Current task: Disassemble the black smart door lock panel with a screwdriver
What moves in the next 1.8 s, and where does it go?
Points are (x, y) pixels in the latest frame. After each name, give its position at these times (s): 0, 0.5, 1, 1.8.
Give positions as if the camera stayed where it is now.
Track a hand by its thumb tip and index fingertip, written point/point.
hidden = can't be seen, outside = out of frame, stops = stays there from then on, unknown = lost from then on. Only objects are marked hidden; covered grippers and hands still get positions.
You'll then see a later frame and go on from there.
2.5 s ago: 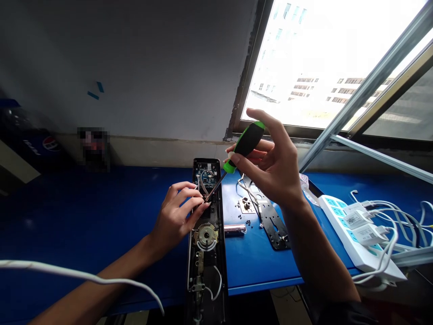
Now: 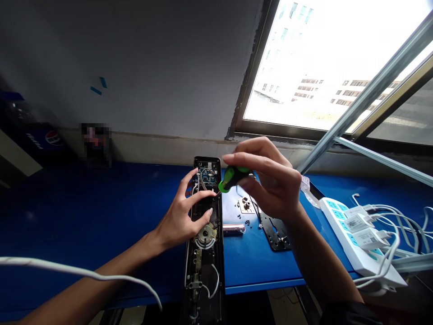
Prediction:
left hand: (209, 210)/(214, 196) (209, 209)/(214, 196) (209, 210)/(214, 196) (198, 199)/(199, 219)
right hand: (236, 184)/(228, 157) (240, 178)/(222, 155) (233, 188)/(231, 161) (243, 178)/(230, 151)

